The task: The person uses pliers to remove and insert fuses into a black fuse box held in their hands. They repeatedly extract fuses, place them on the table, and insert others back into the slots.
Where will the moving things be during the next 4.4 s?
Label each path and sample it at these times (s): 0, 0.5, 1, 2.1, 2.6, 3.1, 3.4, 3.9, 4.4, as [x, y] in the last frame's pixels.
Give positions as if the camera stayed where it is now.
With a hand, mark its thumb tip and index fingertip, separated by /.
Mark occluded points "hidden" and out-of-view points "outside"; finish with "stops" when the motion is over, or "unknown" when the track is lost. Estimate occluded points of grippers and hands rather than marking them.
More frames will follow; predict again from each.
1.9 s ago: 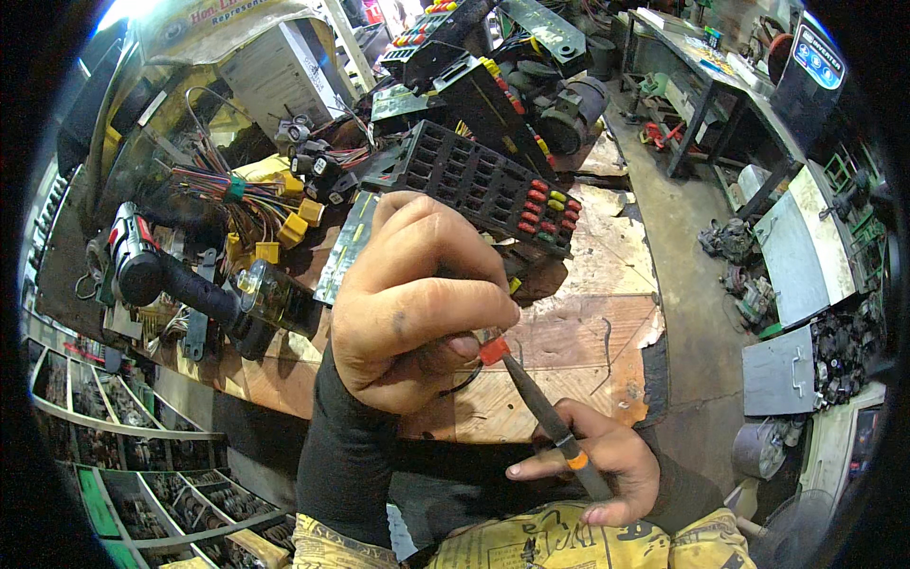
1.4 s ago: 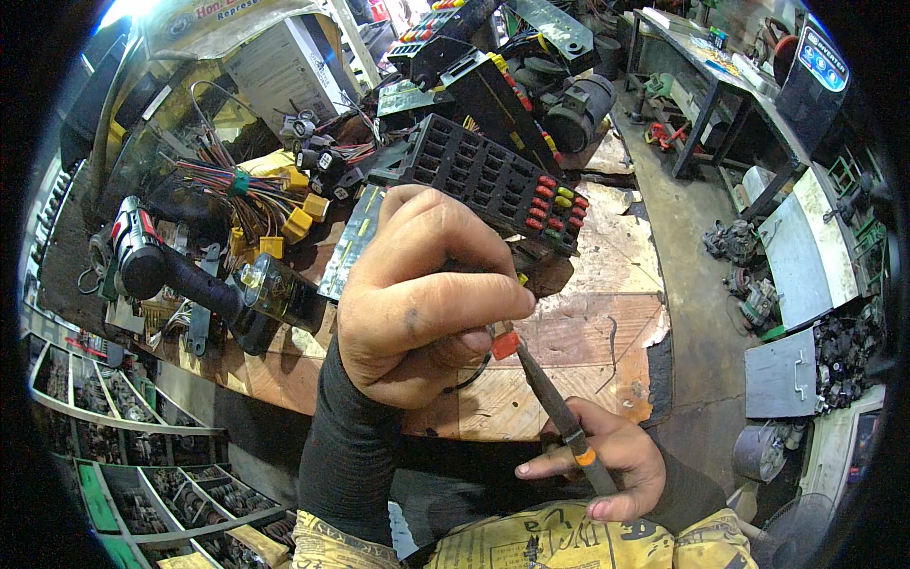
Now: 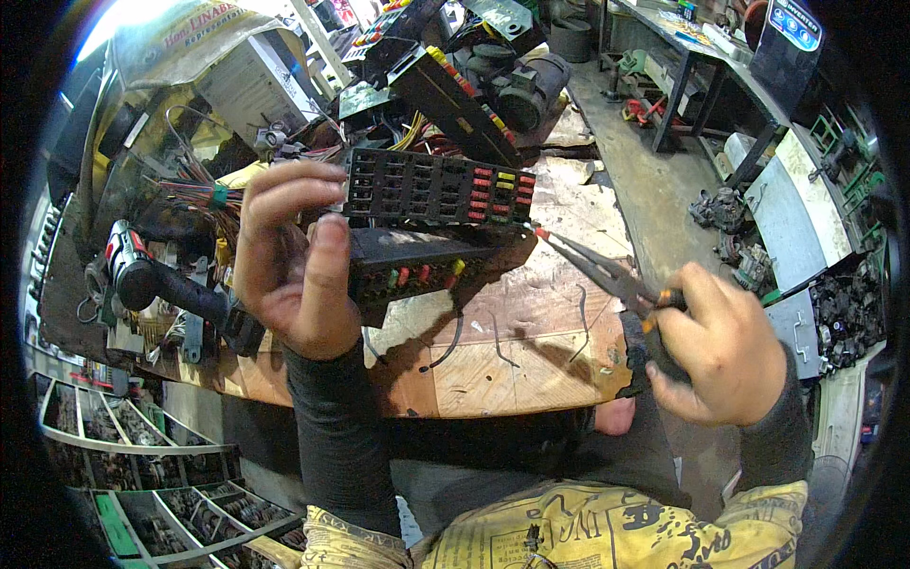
needle-nose pliers: [621, 282] [582, 230] [534, 247] [497, 261] [493, 251] [559, 307] [541, 337] [523, 307] [522, 300]
black fuse box with red and yellow fuses: [438, 189] [436, 216] [441, 217] [442, 217] [440, 214] [442, 214] [441, 214] [442, 215] [417, 216]
red blade fuse: [540, 232] [486, 199] [446, 211] [428, 226] stops
left hand: [330, 215]/[326, 185] [361, 234]/[358, 162] [368, 233]/[363, 173] [365, 233]/[356, 172] [365, 232]/[358, 173] [362, 230]/[359, 171] [362, 227]/[359, 171] [362, 231]/[358, 174] [367, 235]/[361, 178]
right hand: [665, 372]/[670, 328] [680, 340]/[683, 300] [603, 408]/[630, 317] [588, 333]/[591, 286] [576, 315]/[572, 269] [610, 427]/[627, 371] [573, 436]/[592, 399] [583, 337]/[567, 304] [445, 218]/[405, 171]

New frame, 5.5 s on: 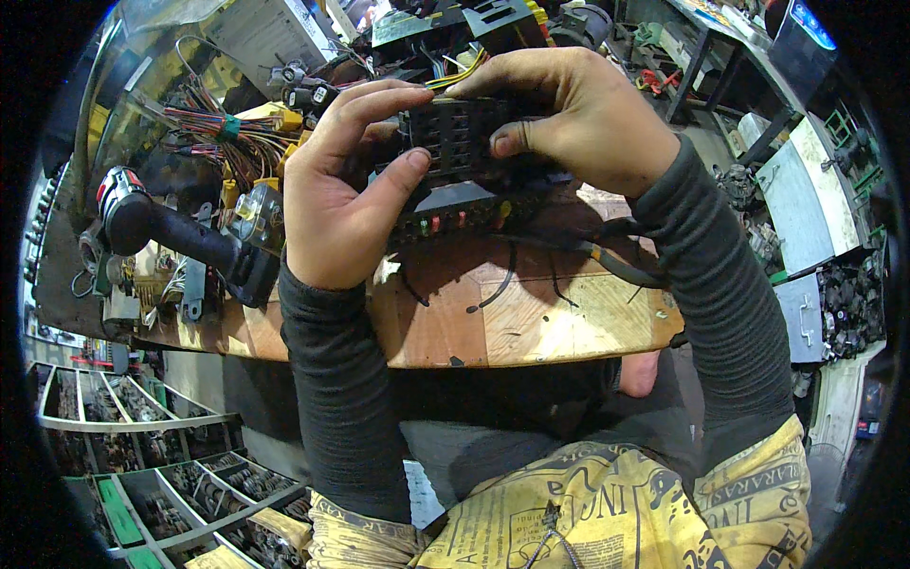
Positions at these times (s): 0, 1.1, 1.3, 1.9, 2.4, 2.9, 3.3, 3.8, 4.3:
needle-nose pliers: [572, 239] [572, 239] [572, 239] [573, 241] [607, 279] [570, 274] [602, 281] [569, 257] [553, 255]
black fuse box with red and yellow fuses: [476, 137] [479, 134] [479, 133] [494, 130] [496, 130] [500, 127] [505, 139] stops
black fuse box with grey bracket: [464, 206] [464, 206] [464, 206] [464, 206] [464, 206] [464, 206] [464, 206] [518, 194] [519, 197]
left hand: [418, 153]/[424, 95] [417, 153]/[424, 90] [420, 146]/[422, 86] [412, 145]/[411, 82] [429, 156]/[423, 84] [430, 150]/[421, 92] [439, 187]/[422, 127] [482, 222]/[501, 190] [486, 235]/[500, 187]
right hand: [498, 145]/[453, 98] [496, 142]/[461, 99] [497, 141]/[467, 101] [627, 288]/[625, 241] [645, 346]/[658, 313] [579, 366]/[607, 331] [611, 361]/[635, 331] [592, 342]/[614, 308] [579, 338]/[598, 308]

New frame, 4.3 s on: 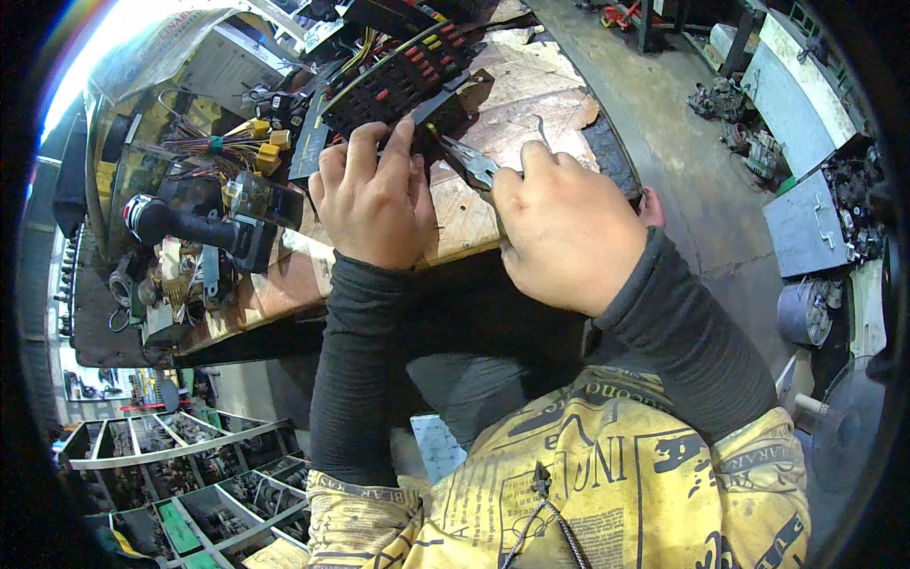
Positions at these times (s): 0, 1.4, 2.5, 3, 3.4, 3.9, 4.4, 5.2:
needle-nose pliers: [483, 168] [558, 196] [489, 168] [493, 172] [488, 166] [485, 165] [514, 173] [489, 158]
left hand: [411, 163]/[407, 121] [418, 179]/[400, 126] [427, 177]/[412, 119] stops
right hand: [517, 230]/[526, 198] [568, 278]/[571, 237] [512, 247]/[528, 209] [523, 255]/[538, 212] [515, 244]/[531, 205] [514, 245]/[527, 206] [547, 262]/[559, 217] [511, 216]/[523, 192]

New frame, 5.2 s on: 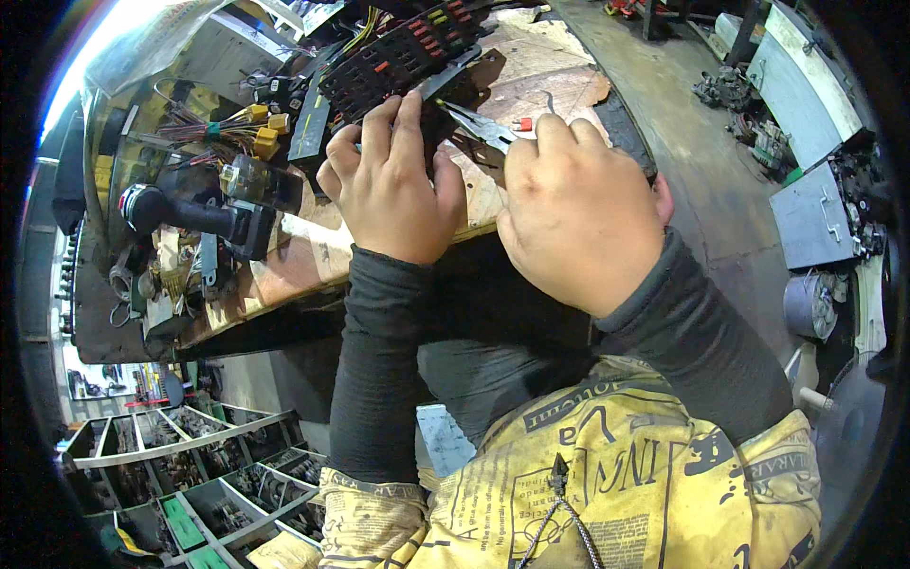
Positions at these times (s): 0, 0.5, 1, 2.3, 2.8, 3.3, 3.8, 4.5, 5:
needle-nose pliers: [496, 135] [498, 136] [562, 177] [473, 165] [470, 165] [509, 221] [483, 167] [481, 148] [555, 180]
black fuse box with grey bracket: [432, 90] [438, 90] [440, 103] [429, 110] [428, 105] [434, 111] [435, 105] [436, 100] [443, 108]
yellow blade fuse: [441, 102] [443, 104] [484, 135] stops
red blade fuse: hidden hidden hidden hidden hidden hidden [422, 126] [425, 116] [485, 140]
left hand: [433, 156]/[412, 95] [434, 150]/[416, 92] [416, 158]/[397, 100] [380, 162]/[390, 125] [384, 152]/[398, 111] [388, 147]/[400, 110] [390, 150]/[394, 115] [394, 143]/[405, 107] [403, 142]/[412, 107]
right hand: [520, 195]/[533, 169] [532, 188]/[537, 165] [587, 236]/[602, 213] [505, 234]/[521, 202] [497, 239]/[512, 208] [529, 284]/[549, 246] [513, 239]/[523, 192] [514, 190]/[522, 165] [568, 235]/[583, 201]

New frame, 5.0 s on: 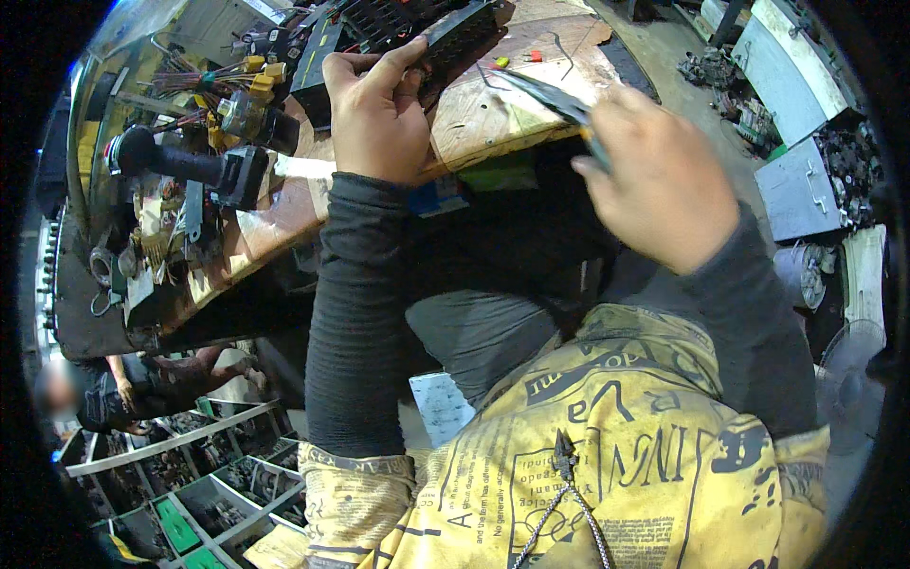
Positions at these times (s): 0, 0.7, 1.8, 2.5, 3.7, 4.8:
needle-nose pliers: [566, 107] [516, 102] [484, 95] [580, 88] [484, 105] [485, 105]
red blade fuse: hidden [423, 74] [427, 67] [519, 61] stops
left hand: [409, 77]/[422, 41] [406, 89]/[412, 48] [409, 93]/[419, 41] [411, 98]/[407, 49] stops
right hand: [581, 160]/[594, 127] [560, 170]/[569, 131] [517, 142]/[528, 122] [601, 151]/[606, 134] [521, 168]/[533, 133] [521, 174]/[533, 138]

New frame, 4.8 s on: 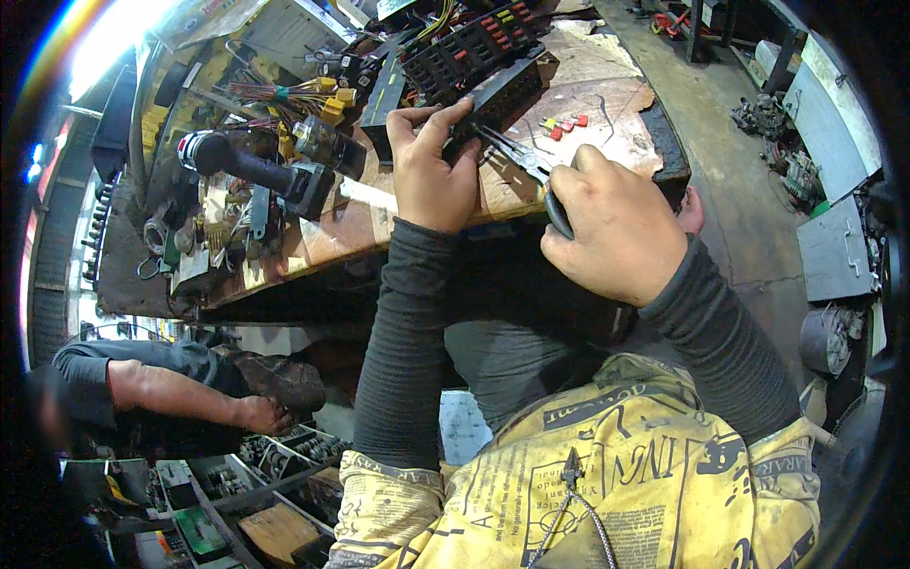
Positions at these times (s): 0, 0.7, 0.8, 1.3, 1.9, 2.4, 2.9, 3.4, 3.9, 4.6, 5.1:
needle-nose pliers: [532, 164] [531, 156] [528, 154] [606, 183] [579, 299] [588, 296] [591, 301] [657, 155] [521, 68] [527, 101] [632, 89]
left hand: [470, 145]/[466, 101] [472, 143]/[468, 99] [471, 140]/[468, 98] [473, 136]/[466, 97] [520, 301]/[521, 260] [547, 282]/[551, 266] [513, 272]/[517, 265] [594, 320]/[594, 319] [592, 312]/[592, 307] stops
right hand: [556, 230]/[571, 198] [557, 196]/[566, 180] [558, 195]/[566, 180] [612, 227]/[631, 211] [612, 320]/[593, 320] [619, 323]/[592, 315] [629, 340]/[608, 330] [683, 206]/[686, 185] [560, 104]/[566, 90] [561, 131]/[565, 115] [652, 125]/[656, 113]

